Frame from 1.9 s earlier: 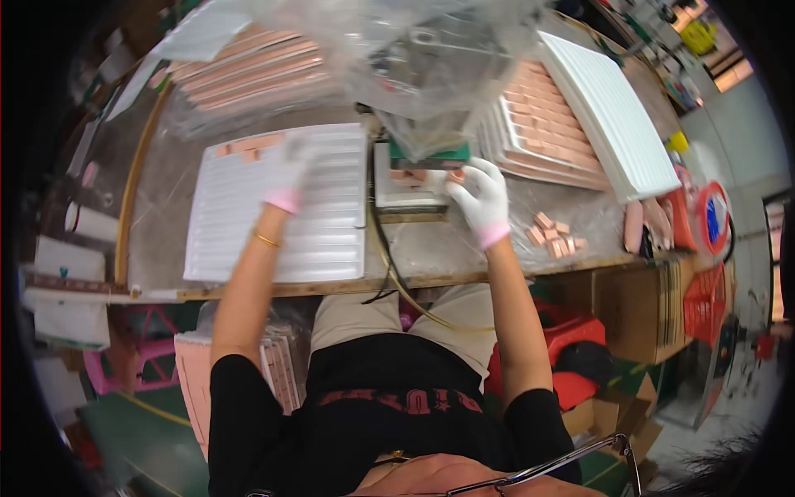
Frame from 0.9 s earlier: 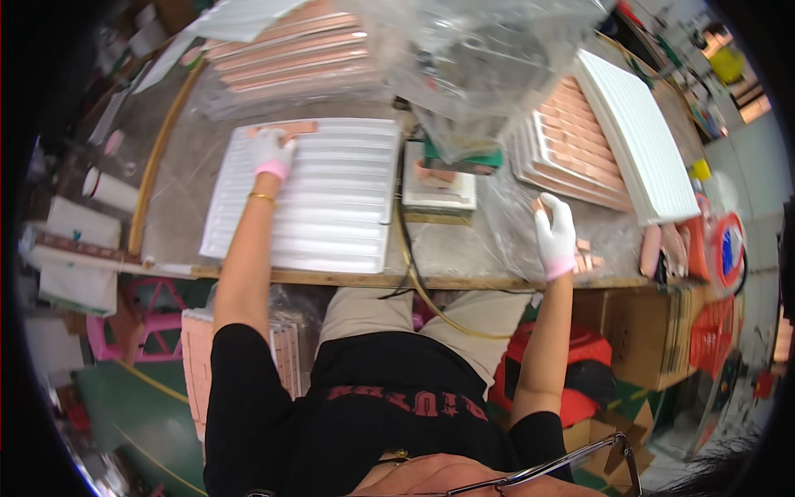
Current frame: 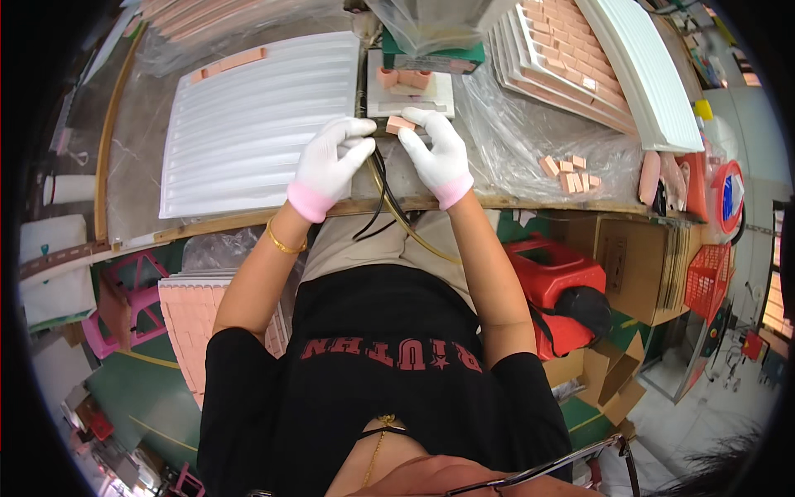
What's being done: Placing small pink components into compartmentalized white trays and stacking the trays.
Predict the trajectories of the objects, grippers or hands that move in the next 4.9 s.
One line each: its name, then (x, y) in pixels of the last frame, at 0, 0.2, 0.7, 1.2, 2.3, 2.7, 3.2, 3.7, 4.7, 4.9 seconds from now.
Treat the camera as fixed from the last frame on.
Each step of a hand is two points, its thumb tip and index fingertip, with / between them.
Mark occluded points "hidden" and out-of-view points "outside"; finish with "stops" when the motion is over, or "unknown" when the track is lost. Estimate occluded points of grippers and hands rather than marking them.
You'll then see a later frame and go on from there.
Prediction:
small pink component: (400, 125) (423, 133) (463, 130) (478, 129) (411, 109) (421, 89) hidden hidden hidden hidden
bunch of small pink components: (405, 80) (405, 80) (405, 80) (405, 80) (405, 80) (405, 80) (392, 77) (397, 88) (310, 138) (208, 221)
left hand: (366, 145)/(368, 128) (387, 191)/(393, 177) (406, 286)/(415, 259) (244, 63)/(251, 46) (396, 138)/(394, 99) (371, 111)/(352, 73) (407, 95)/(384, 57) (418, 111)/(398, 65) (343, 145)/(332, 110) (242, 223)/(216, 195)
right hand: (403, 132)/(408, 112) (425, 144)/(432, 123) (469, 137)/(478, 119) (482, 138)/(491, 118) (404, 128)/(417, 105) (405, 94)/(422, 83) (417, 91)/(428, 71) (408, 111)/(419, 81) (443, 138)/(448, 112) (449, 137)/(452, 112)

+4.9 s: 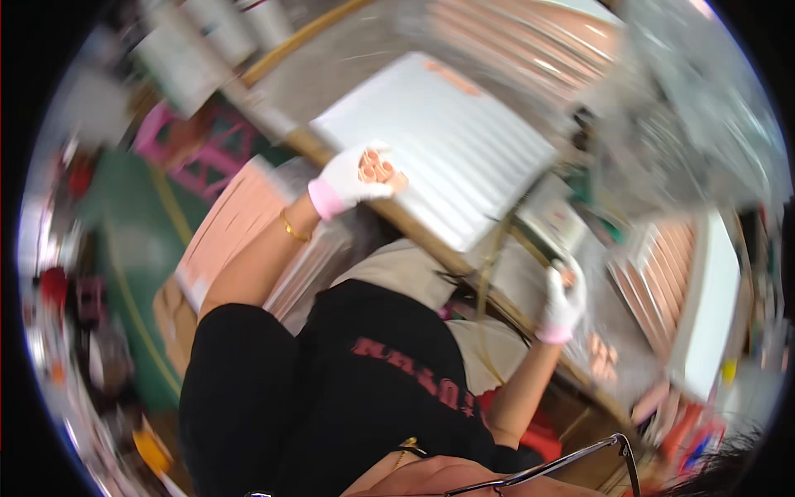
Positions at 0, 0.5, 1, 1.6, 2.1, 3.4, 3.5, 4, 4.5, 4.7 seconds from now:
bunch of small pink components: (378, 169) (192, 294) (208, 291) hidden hidden hidden hidden hidden hidden hidden
small pink component: (565, 275) (573, 264) (578, 267) (580, 268) (484, 269) (381, 194) (379, 192) (270, 254) (215, 292) hidden
left hand: (382, 194)/(381, 156) (198, 294)/(182, 283) (224, 312)/(202, 283) (235, 283)/(209, 270) (456, 272)/(481, 278) (360, 194)/(384, 190) (361, 191)/(381, 186) (254, 212)/(259, 204) (227, 293)/(220, 288) (231, 284)/(221, 275)
right hand: (552, 270)/(566, 255) (562, 261)/(571, 247) (567, 262)/(575, 251) (565, 262)/(581, 252) (469, 281)/(480, 247) (519, 292)/(544, 285) (519, 292)/(545, 288) (518, 295)/(539, 293) (532, 301)/(547, 296) (535, 308)/(548, 305)

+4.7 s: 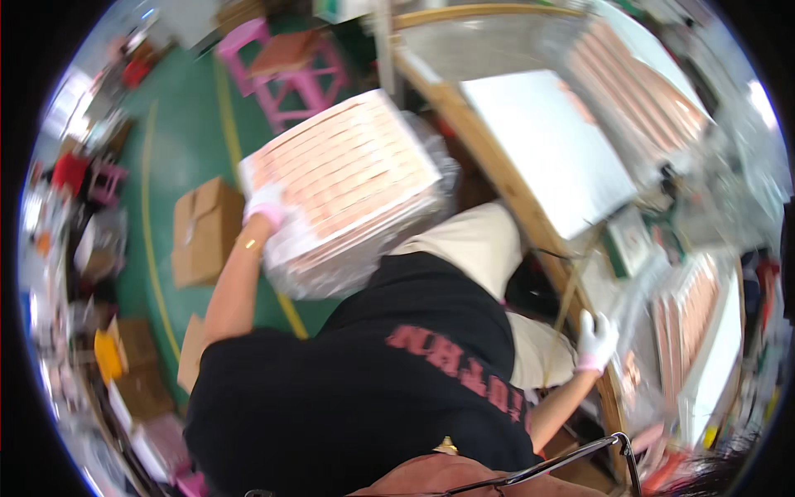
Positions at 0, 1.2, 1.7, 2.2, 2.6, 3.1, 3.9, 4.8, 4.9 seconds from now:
small pink component: hidden hidden hidden hidden hidden (559, 112) (614, 253) hidden hidden
left hand: (292, 204)/(283, 191) (539, 81)/(530, 69) (610, 241)/(610, 253) (608, 239)/(608, 250) (600, 222)/(597, 220) (554, 105)/(564, 110) (601, 248)/(617, 251) (553, 106)/(551, 87) (550, 100)/(551, 86)
right hand: (585, 313)/(595, 313) (618, 354)/(619, 352) (626, 268)/(632, 260) (622, 262)/(628, 252) (611, 256)/(620, 257) (637, 288)/(649, 289) (615, 271)/(626, 260) (624, 260)/(633, 263) (640, 311)/(645, 313)

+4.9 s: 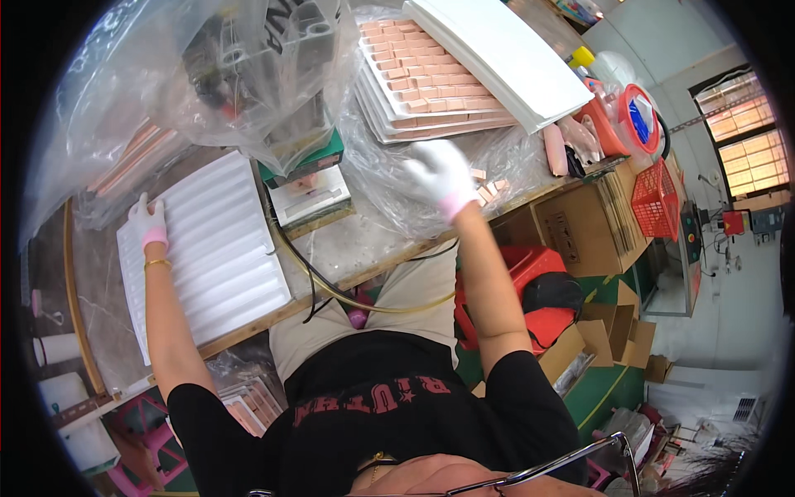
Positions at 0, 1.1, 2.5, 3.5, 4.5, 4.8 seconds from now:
small pink component: hidden (314, 235) (323, 177) hidden hidden hidden
small pink component: (152, 207) (238, 246) hidden (206, 235) (328, 212) (333, 215)
left hand: (158, 200)/(144, 193) (240, 252)/(238, 237) (231, 217)/(207, 211) (222, 226)/(209, 223) (307, 205)/(331, 203) (314, 210)/(336, 207)
right hand: (411, 167)/(417, 155) (313, 245)/(306, 222) (324, 183)/(330, 167) (518, 189)/(518, 188) (399, 187)/(401, 154) (346, 214)/(343, 181)

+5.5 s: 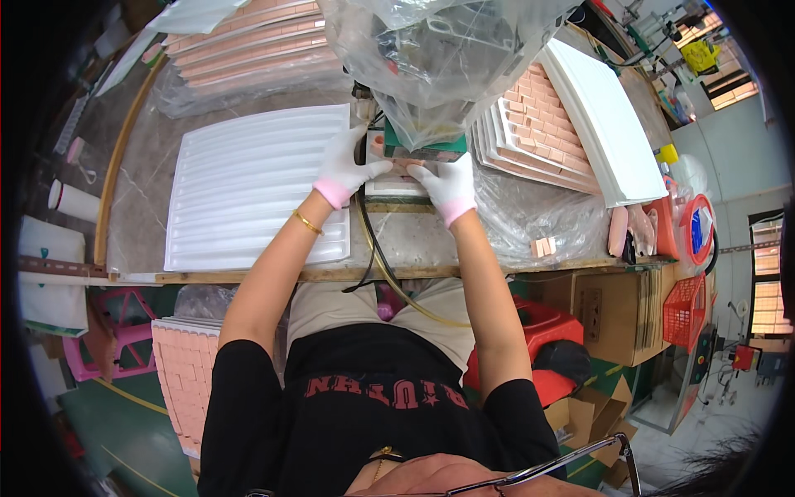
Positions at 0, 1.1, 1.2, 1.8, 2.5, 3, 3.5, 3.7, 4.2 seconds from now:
bunch of small pink components: hidden (377, 189) (362, 210) (238, 443) (235, 452) hidden hidden hidden hidden
small pink component: hidden hidden hidden (414, 196) (415, 197) (298, 319) (241, 461) (239, 456) hidden
left hand: (386, 159)/(369, 129) (383, 204)/(390, 186) (373, 228)/(384, 214) (242, 438)/(238, 438) (264, 436)/(231, 443) (279, 336)/(290, 313) (241, 457)/(235, 464) (245, 455)/(236, 460) (225, 421)/(212, 425)
right hand: (413, 172)/(420, 157) (397, 210)/(397, 189) (388, 229)/(387, 209) (407, 208)/(406, 203) (409, 206)/(408, 203) (304, 325)/(286, 309) (275, 295)/(256, 280) (281, 279)/(263, 263) (320, 256)/(313, 241)

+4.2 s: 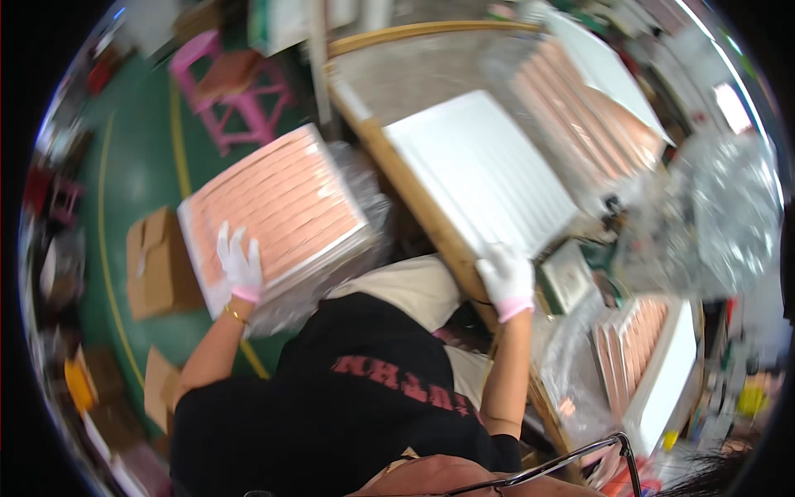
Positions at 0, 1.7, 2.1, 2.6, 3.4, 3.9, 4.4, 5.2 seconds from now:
white grooved tray: (482, 178) (638, 51) (628, 87) (621, 75) (617, 82) (620, 93) (605, 89) (599, 46)
stack of trays filled with pink components: (581, 114) (581, 114) (581, 114) (581, 114) (581, 114) (584, 118) (565, 117) (556, 91)
white grooved tray: (609, 72) (609, 72) (609, 72) (596, 71) (603, 100) (609, 113) (582, 112) (580, 58)
left hand: (257, 240)/(246, 228) (422, 15)/(453, 29) (573, 73)/(569, 94) (603, 96)/(602, 99) (491, 63)/(486, 73) (523, 64)/(526, 75) (495, 57)/(498, 67) (518, 50)/(519, 55)
right hand: (487, 263)/(494, 251) (653, 139)/(657, 124) (650, 138)/(653, 125) (633, 100)/(632, 83) (602, 195)/(601, 201) (616, 210)/(609, 202) (588, 195)/(581, 189) (562, 96)/(578, 58)

